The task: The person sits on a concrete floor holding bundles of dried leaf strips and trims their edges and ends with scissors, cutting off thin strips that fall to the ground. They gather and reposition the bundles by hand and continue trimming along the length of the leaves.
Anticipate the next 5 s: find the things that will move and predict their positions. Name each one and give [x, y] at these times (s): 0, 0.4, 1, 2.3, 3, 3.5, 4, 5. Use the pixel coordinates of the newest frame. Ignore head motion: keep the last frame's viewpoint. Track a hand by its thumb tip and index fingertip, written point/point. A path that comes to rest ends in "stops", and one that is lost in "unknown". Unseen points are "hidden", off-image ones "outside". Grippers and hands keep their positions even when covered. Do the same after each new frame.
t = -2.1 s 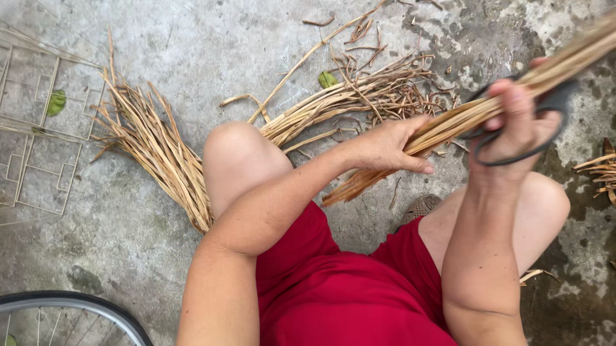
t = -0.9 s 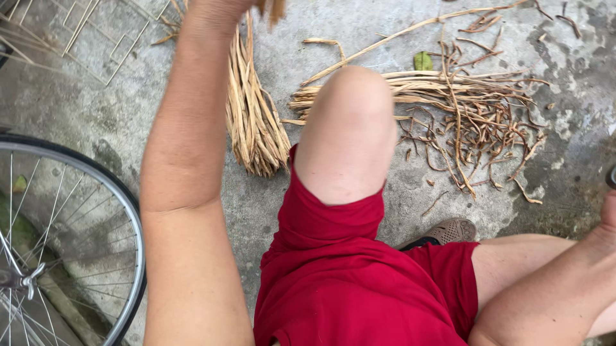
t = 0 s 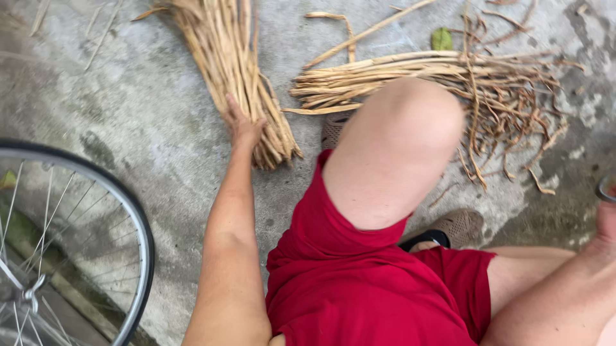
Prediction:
black-handled scissors: hidden outside outside outside outside outside outside [590, 112]
bundle of dried leaf strips: [395, 71] [395, 71] [395, 71] [385, 45] outside outside [458, 5] [520, 36]
left hand: [272, 110]/[217, 84] [281, 77]/[256, 40] [355, 86]/[367, 65] [371, 53]/[384, 28] [417, 18]/[425, 2] outside outside [587, 61]/[575, 41]

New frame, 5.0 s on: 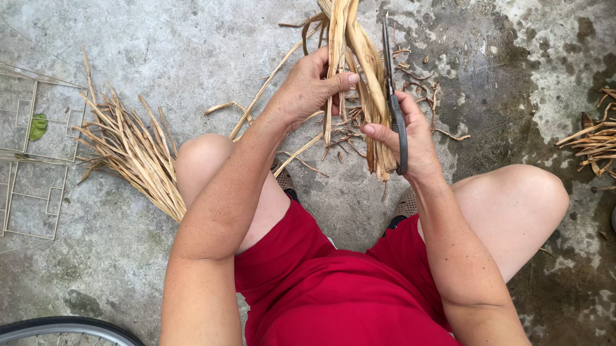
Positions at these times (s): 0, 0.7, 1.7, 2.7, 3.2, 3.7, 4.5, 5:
black-handled scissors: [393, 98] [396, 96] [486, 91] [487, 90] [415, 117] [455, 98] [494, 94] [424, 110]
bundle of dried leaf strips: [356, 67] [370, 86] [379, 103] [366, 101] [344, 83] [349, 85] [371, 118] [363, 105]
left hand: [357, 76]/[352, 67] [372, 99]/[390, 99] [399, 121]/[402, 108] [383, 117]/[384, 114] [363, 96]/[362, 94] [365, 98]/[366, 76] [389, 131]/[395, 119] [384, 113]/[388, 101]
right hand: [365, 126]/[380, 93] [362, 119]/[383, 87] [444, 104]/[471, 65] [449, 98]/[483, 61] [396, 144]/[404, 101] [423, 114]/[433, 88] [450, 100]/[478, 74] [401, 120]/[416, 91]

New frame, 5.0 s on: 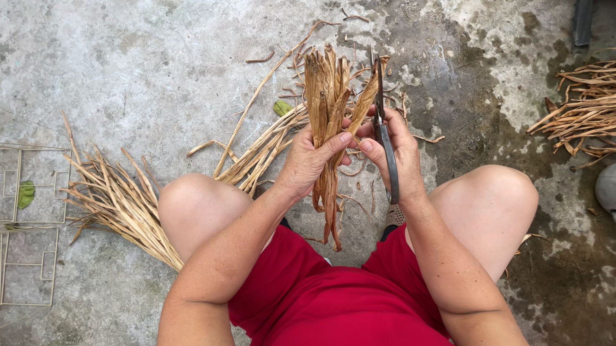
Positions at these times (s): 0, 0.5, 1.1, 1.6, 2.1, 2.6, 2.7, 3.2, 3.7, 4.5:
black-handled scissors: [381, 127] [384, 125] [432, 107] [400, 129] [413, 120] [427, 104] [429, 105] [444, 110] [410, 108] [374, 119]
bundle of dried leaf strips: [327, 130] [324, 130] [335, 136] [307, 126] [300, 123] [346, 146] [347, 149] [349, 152] [325, 137] [333, 129]
left hand: [345, 135]/[348, 123] [343, 133]/[345, 121] [352, 143]/[357, 134] [329, 134]/[331, 123] [324, 134]/[325, 118] [358, 168]/[365, 134] [363, 174]/[369, 140] [363, 172]/[362, 145] [344, 134]/[348, 124] [351, 129]/[346, 124]
right hand: [361, 140]/[372, 110] [362, 138]/[366, 122] [386, 123]/[412, 98] [378, 146]/[385, 114] [388, 134]/[395, 114] [385, 124]/[405, 98] [387, 123]/[408, 96] [399, 128]/[420, 100] [379, 121]/[399, 90] [346, 130]/[365, 106]

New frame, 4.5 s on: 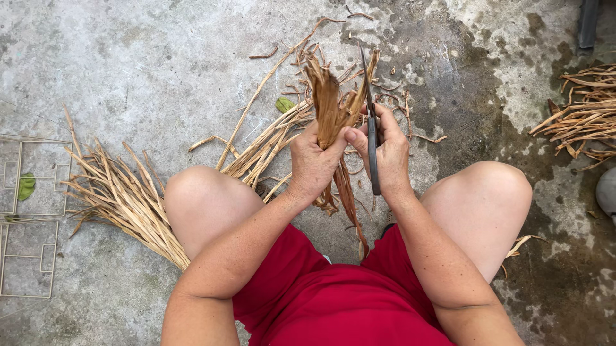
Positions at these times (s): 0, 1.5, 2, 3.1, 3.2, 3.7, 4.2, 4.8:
black-handled scissors: [372, 120] [425, 105] [439, 110] [381, 122] [397, 114] [421, 112] [431, 109] [374, 117]
bundle of dried leaf strips: [331, 130] [349, 163] [333, 152] [329, 141] [330, 142] [344, 167] [329, 149] [326, 133]
left hand: [348, 130]/[344, 125] [365, 199]/[370, 187] [354, 150]/[359, 136] [345, 132]/[350, 132] [344, 134]/[350, 132] [362, 189]/[365, 176] [349, 146]/[351, 139] [340, 123]/[343, 122]
right hand: [344, 131]/[363, 108] [378, 135]/[398, 99] [389, 126]/[416, 99] [360, 132]/[364, 121] [377, 124]/[376, 115] [381, 138]/[395, 100] [383, 123]/[408, 99] [353, 132]/[362, 107]

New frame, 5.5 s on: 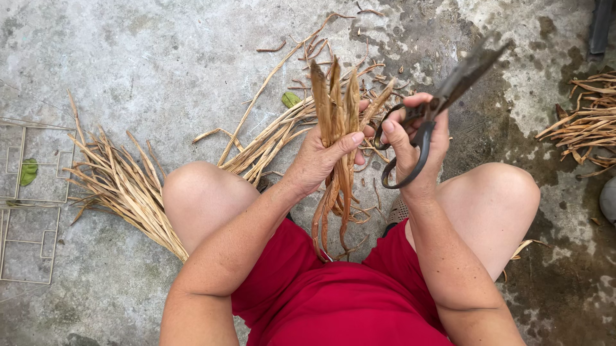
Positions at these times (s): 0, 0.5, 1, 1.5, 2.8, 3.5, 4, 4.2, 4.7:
black-handled scissors: [430, 113] [393, 123] [418, 117] [419, 114] [370, 126] [396, 119] [384, 118] [397, 108] [376, 122]
bundle of dried leaf strips: [339, 139] [348, 159] [350, 149] [352, 151] [332, 138] [333, 138] [347, 136] [341, 144] [325, 127]
left hand: [359, 135]/[361, 105] [367, 165]/[368, 128] [364, 150]/[370, 142] [368, 161]/[365, 112] [345, 127]/[351, 116] [347, 126]/[349, 121] [351, 152]/[341, 105] [358, 139]/[354, 109] [343, 124]/[340, 113]
right hand: [390, 120]/[408, 106] [358, 136]/[382, 114] [380, 121]/[406, 106] [379, 125]/[403, 104] [348, 139]/[359, 118] [365, 130]/[378, 118] [347, 129]/[372, 108] [365, 124]/[378, 99] [352, 139]/[362, 112]

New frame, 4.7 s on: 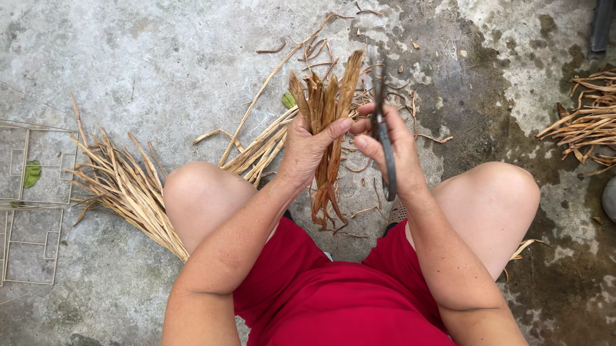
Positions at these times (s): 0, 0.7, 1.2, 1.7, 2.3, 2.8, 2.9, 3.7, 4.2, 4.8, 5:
black-handled scissors: [379, 120] [372, 125] [392, 114] [380, 138] [447, 150] [423, 133] [417, 127] [380, 139] [383, 135] [394, 132] [400, 130]
bundle of dried leaf strips: [327, 125] [334, 132] [327, 132] [357, 110] [386, 149] [361, 130] [355, 129] [285, 93] [315, 104] [292, 95] [302, 101]
left hand: [346, 123]/[343, 111] [354, 128]/[355, 116] [344, 121]/[343, 116] [359, 108]/[346, 79] [297, 81]/[350, 76] [268, 51]/[284, 42] [257, 45]/[273, 38] [283, 93]/[308, 89] [315, 118]/[327, 103] [289, 105]/[308, 95] [295, 109]/[315, 106]
right hand: [355, 137]/[364, 110] [353, 136]/[356, 128] [356, 137]/[374, 111] [346, 127]/[364, 100] [387, 148]/[424, 128] [390, 130]/[411, 109] [382, 132]/[399, 110] [359, 163]/[367, 123] [359, 160]/[368, 125] [377, 144]/[377, 122] [378, 142]/[380, 126]

